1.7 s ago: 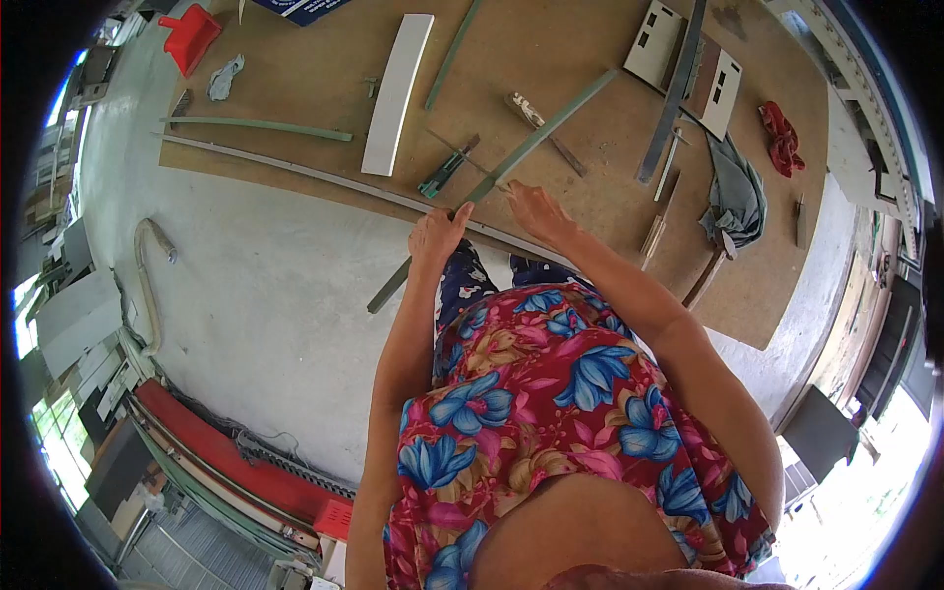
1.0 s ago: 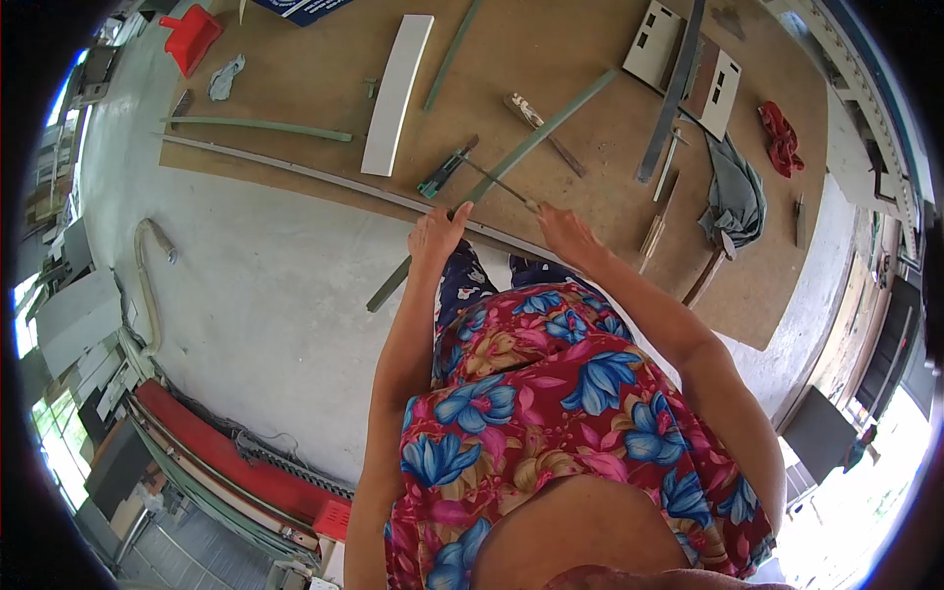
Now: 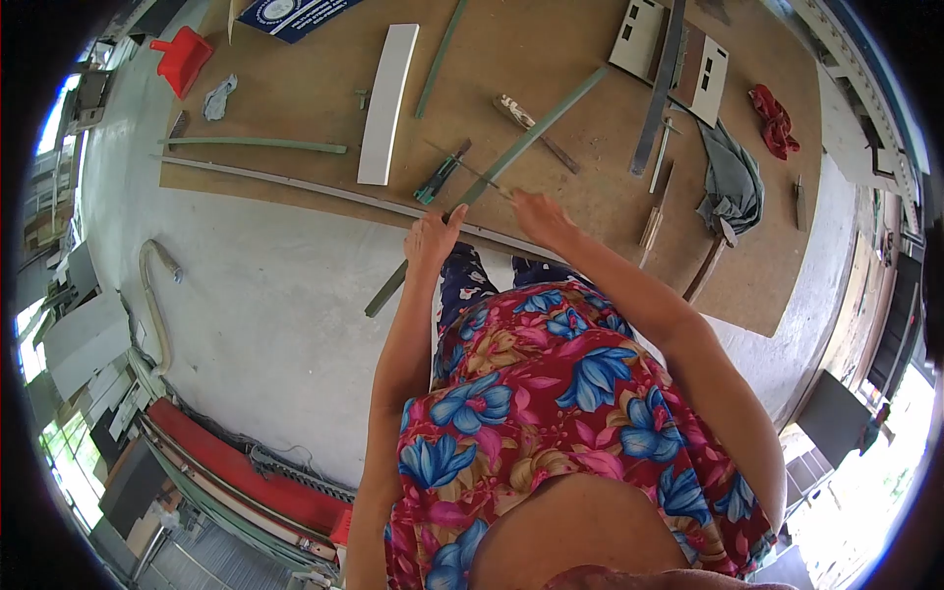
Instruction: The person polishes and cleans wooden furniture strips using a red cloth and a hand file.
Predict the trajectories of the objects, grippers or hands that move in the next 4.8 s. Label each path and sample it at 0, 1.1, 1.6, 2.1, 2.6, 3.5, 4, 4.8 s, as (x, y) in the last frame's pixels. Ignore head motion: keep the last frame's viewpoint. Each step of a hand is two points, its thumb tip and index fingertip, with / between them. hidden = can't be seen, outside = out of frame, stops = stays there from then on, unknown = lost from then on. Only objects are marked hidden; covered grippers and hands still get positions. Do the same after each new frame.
long green wooden strip: (478, 187) (474, 180) (472, 184) (470, 185) (470, 189) (493, 202) (473, 201) (474, 201)
flat metal hand file with wooden handle: (481, 177) (494, 184) (499, 191) (488, 183) (472, 175) (496, 177) (497, 189) (492, 198)
right hand: (519, 205)/(517, 201) (529, 216)/(531, 214) (531, 222)/(534, 219) (527, 219)/(524, 214) (512, 208)/(513, 206) (528, 212)/(531, 207) (533, 233)/(537, 231) (529, 239)/(533, 236)

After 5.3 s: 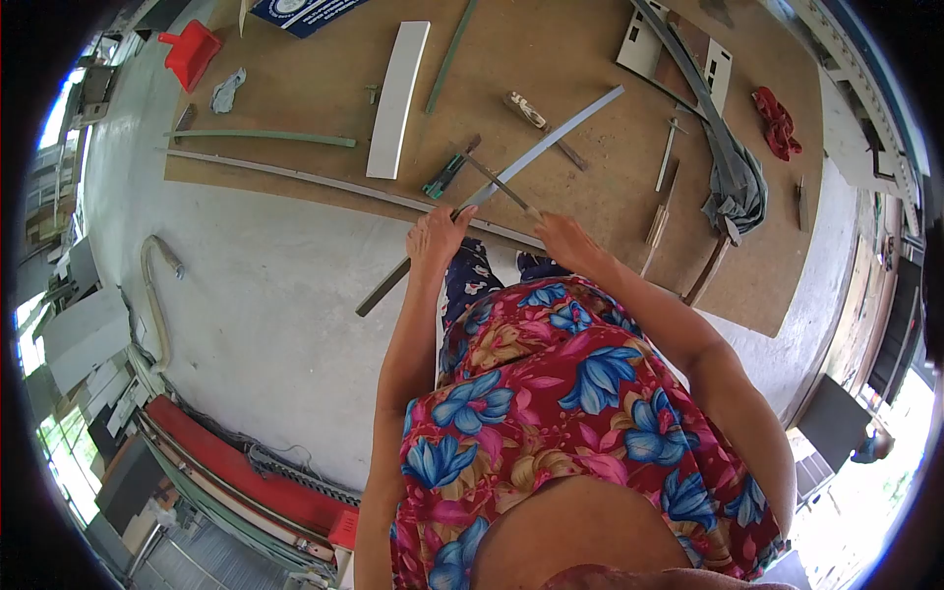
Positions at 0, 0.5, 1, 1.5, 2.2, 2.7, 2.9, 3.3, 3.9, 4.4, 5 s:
long green wooden strip: (482, 195) (477, 188) (479, 186) (478, 187) (489, 185) (502, 184) (494, 176) (490, 178) (482, 175) stops
flat metal hand file with wooden handle: (507, 192) (513, 193) (517, 193) (504, 181) (498, 166) (506, 168) (528, 196) (517, 193) (568, 159) (553, 158) (553, 164)
left hand: (473, 209)/(450, 220) (467, 202)/(445, 214) (471, 202)/(447, 213) (472, 203)/(446, 205) (478, 201)/(453, 206) (489, 203)/(464, 206) (480, 192)/(454, 192) (472, 198)/(448, 198) (463, 195)/(440, 197) (457, 191)/(431, 198) (460, 193)/(431, 205)
right hand: (537, 227)/(541, 226) (545, 228)/(544, 227) (551, 234)/(549, 232) (536, 219)/(540, 220) (530, 205)/(533, 207) (538, 221)/(539, 220) (557, 237)/(560, 236) (546, 233)/(545, 230) (588, 207)/(590, 206) (572, 199)/(574, 199) (574, 205)/(578, 208)

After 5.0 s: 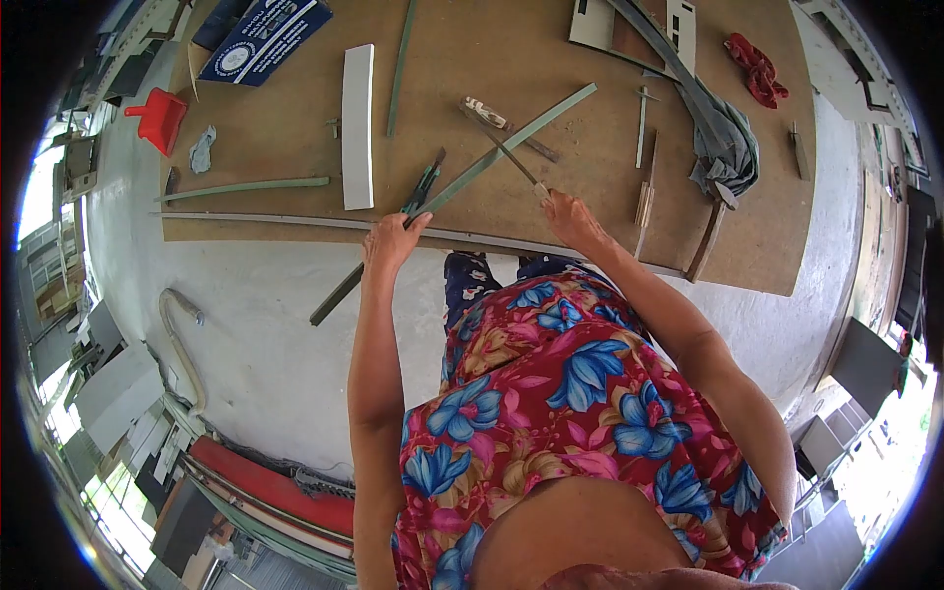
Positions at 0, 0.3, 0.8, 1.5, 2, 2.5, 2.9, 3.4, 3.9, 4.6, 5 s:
long green wooden strip: (444, 195) (445, 196) (450, 197) (487, 221) (439, 203) (449, 201) (453, 202) (452, 202) (453, 203) (442, 195) (443, 194)
flat metal hand file with wooden handle: (519, 165) (519, 166) (510, 158) (546, 190) (504, 146) (476, 191) (479, 194) (481, 196) (454, 177) (481, 194) (482, 196)
left hand: (430, 216)/(406, 230) (432, 217)/(409, 232) (433, 219)/(414, 242) (463, 237)/(436, 258) (428, 227)/(408, 241) (445, 220)/(428, 216) (451, 217)/(434, 215) (451, 217)/(434, 213) (449, 220)/(434, 215) (442, 212)/(422, 205) (439, 212)/(420, 206)
right hand: (546, 203)/(553, 204) (547, 204)/(553, 204) (539, 197)/(540, 192) (562, 228)/(565, 219) (517, 187)/(516, 194) (519, 228)/(523, 225) (523, 234)/(528, 233) (519, 233)/(527, 228) (497, 218)/(499, 214) (529, 242)/(530, 237) (525, 238)/(531, 235)

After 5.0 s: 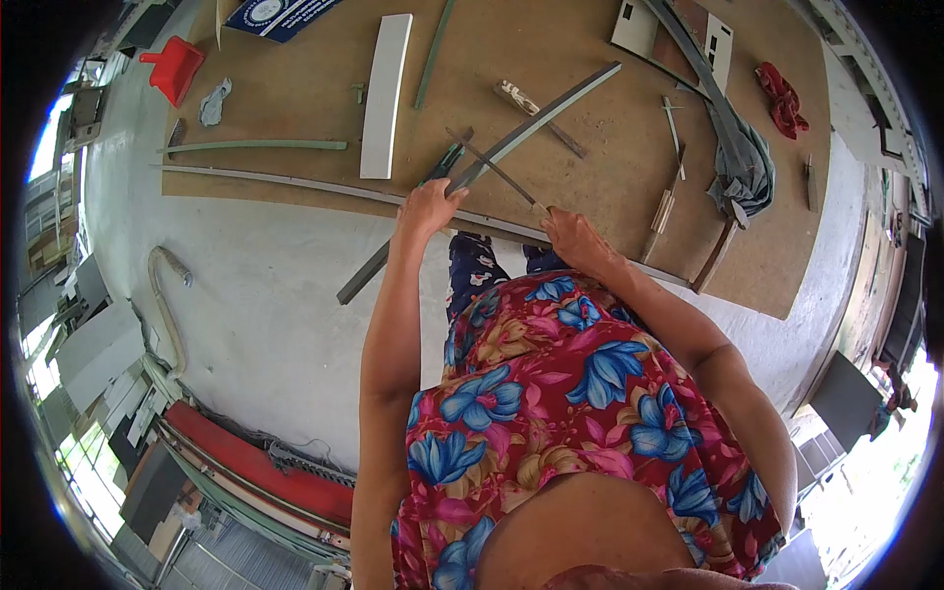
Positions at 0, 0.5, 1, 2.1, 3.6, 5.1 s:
flat metal hand file with wooden handle: (510, 181) (500, 175) (498, 180) (472, 169) (506, 190) (506, 188)
left hand: (464, 191)/(443, 184) (455, 182)/(435, 186) (458, 182)/(443, 220) (460, 187)/(440, 224) (466, 187)/(443, 222) (468, 188)/(441, 208)
right hand: (550, 229)/(555, 227) (538, 221)/(540, 220) (537, 223)/(541, 224) (513, 202)/(517, 200) (545, 231)/(546, 224) (544, 231)/(544, 224)

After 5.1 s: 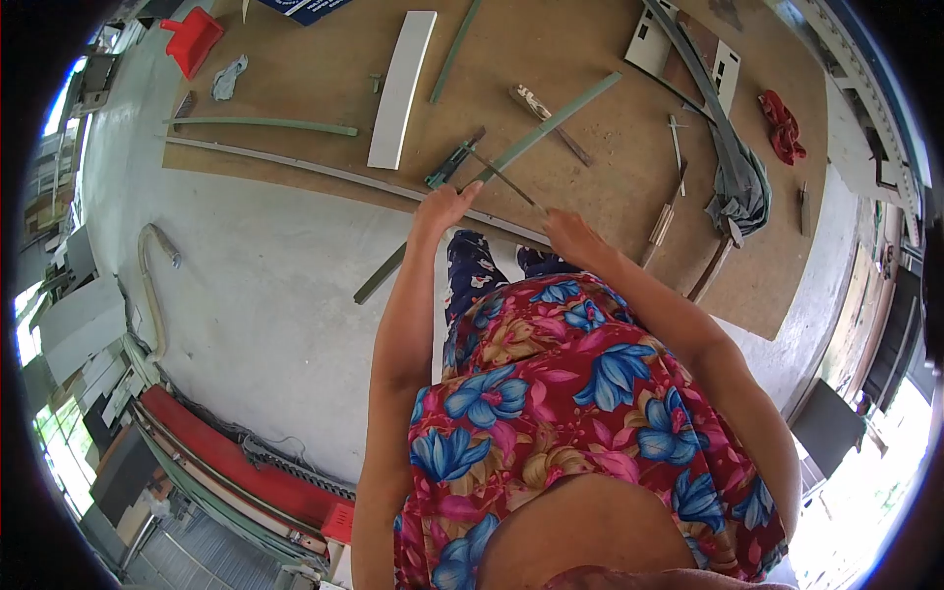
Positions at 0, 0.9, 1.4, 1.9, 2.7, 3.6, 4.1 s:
flat metal hand file with wooden handle: (515, 187) (500, 175) (503, 179) (509, 186) (500, 188) (498, 185) (477, 165)
right hand: (549, 232)/(549, 226) (534, 219)/(536, 218) (534, 219)/(535, 219) (536, 221)/(539, 223) (526, 222)/(527, 218) (531, 218)/(535, 218) (508, 199)/(514, 194)

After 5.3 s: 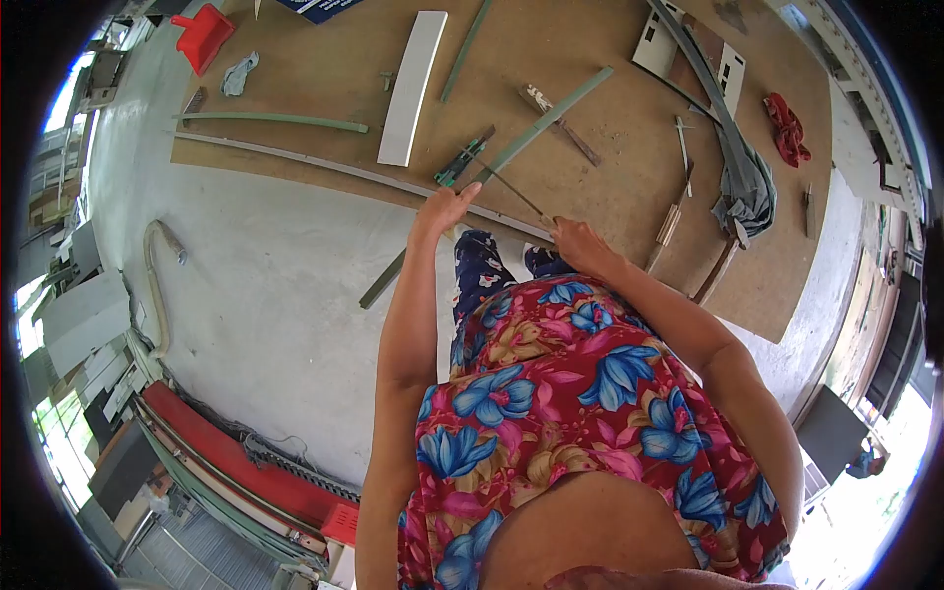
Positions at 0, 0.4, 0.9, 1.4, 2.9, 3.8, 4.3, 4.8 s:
long green wooden strip: (479, 178) (483, 181) (485, 178) (484, 178) (494, 187) (502, 185) (506, 186) (522, 180)
flat metal hand file with wooden handle: (519, 195) (514, 189) (519, 195) (517, 176) (524, 199) (529, 197) (534, 199) (567, 211)
left hand: (476, 184)/(451, 214) (480, 187)/(456, 214) (481, 185)/(457, 211) (482, 185)/(455, 206) (493, 191)/(467, 223) (497, 189)/(470, 220) (504, 196)/(475, 225) (510, 190)/(481, 210)
right hand: (553, 227)/(556, 226) (540, 222)/(541, 218) (553, 235)/(555, 231) (553, 224)/(558, 221) (558, 244)/(559, 242) (562, 239)/(563, 236) (560, 241)/(562, 241) (609, 257)/(604, 253)

